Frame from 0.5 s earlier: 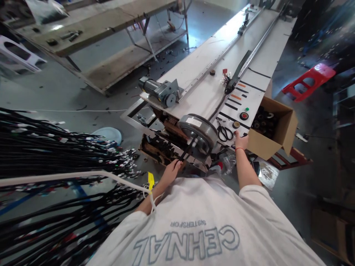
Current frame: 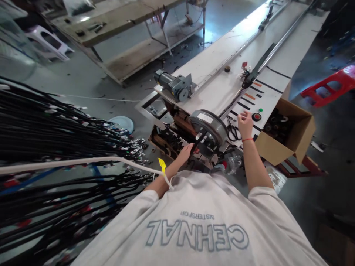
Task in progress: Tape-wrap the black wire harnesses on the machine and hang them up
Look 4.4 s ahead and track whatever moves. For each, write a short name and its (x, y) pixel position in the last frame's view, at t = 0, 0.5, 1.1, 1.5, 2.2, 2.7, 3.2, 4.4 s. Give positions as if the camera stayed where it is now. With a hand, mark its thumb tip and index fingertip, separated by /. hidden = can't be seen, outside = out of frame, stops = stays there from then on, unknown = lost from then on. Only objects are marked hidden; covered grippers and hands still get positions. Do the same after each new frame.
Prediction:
black scissors: (232, 131) (233, 135) (235, 140) (202, 143) (233, 134) (232, 130) stops
left hand: (193, 141)/(197, 147) (200, 136)/(201, 139) (193, 129)/(189, 128) (191, 129)/(185, 124) (203, 132)/(204, 136) (203, 137)/(202, 138) (199, 145)/(197, 148) (191, 138)/(190, 145)

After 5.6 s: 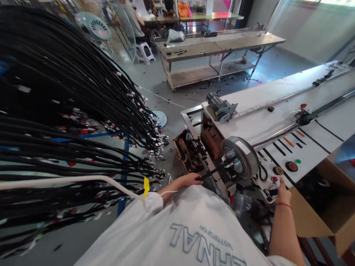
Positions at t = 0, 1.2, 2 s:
left hand: (202, 183)/(200, 183) (208, 175)/(205, 181) (222, 169)/(217, 175)
right hand: (277, 177)/(278, 182) (276, 178)/(282, 188) (276, 178)/(282, 189)

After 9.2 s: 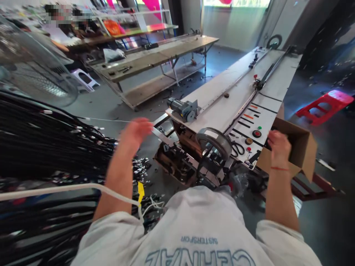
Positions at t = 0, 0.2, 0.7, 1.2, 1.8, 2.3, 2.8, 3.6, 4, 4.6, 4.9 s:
right hand: (267, 140)/(269, 139) (250, 147)/(258, 150) stops

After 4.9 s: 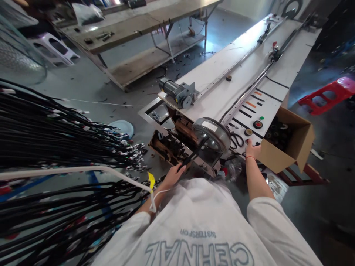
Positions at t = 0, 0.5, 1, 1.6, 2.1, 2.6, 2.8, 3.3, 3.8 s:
black wire harness: (231, 107) (234, 106) (235, 104) stops
left hand: (186, 166)/(184, 171) (196, 156)/(195, 161) (197, 154)/(197, 161) (190, 166)/(189, 169) (192, 154)/(192, 154) (196, 159)/(198, 163) (192, 158)/(194, 166) (194, 166)/(194, 171) (190, 163)/(194, 169)

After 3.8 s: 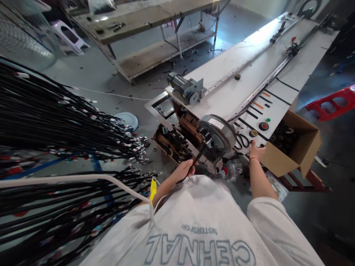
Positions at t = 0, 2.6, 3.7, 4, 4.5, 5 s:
black scissors: (241, 140) (241, 140) (241, 140) (236, 143) (212, 163) (241, 149)
black wire harness: (246, 101) (250, 94) (259, 92) (257, 94) (256, 95) (253, 97)
left hand: (194, 160)/(197, 166) (205, 147)/(203, 153) (214, 144)/(208, 147) (204, 136)/(201, 136) (201, 133)/(200, 132) (196, 134)/(197, 134)
right hand: (253, 140)/(261, 146) (254, 140)/(261, 146) (233, 128)/(226, 135) (236, 149)/(241, 145) (214, 153)/(206, 169) (237, 147)/(237, 156)

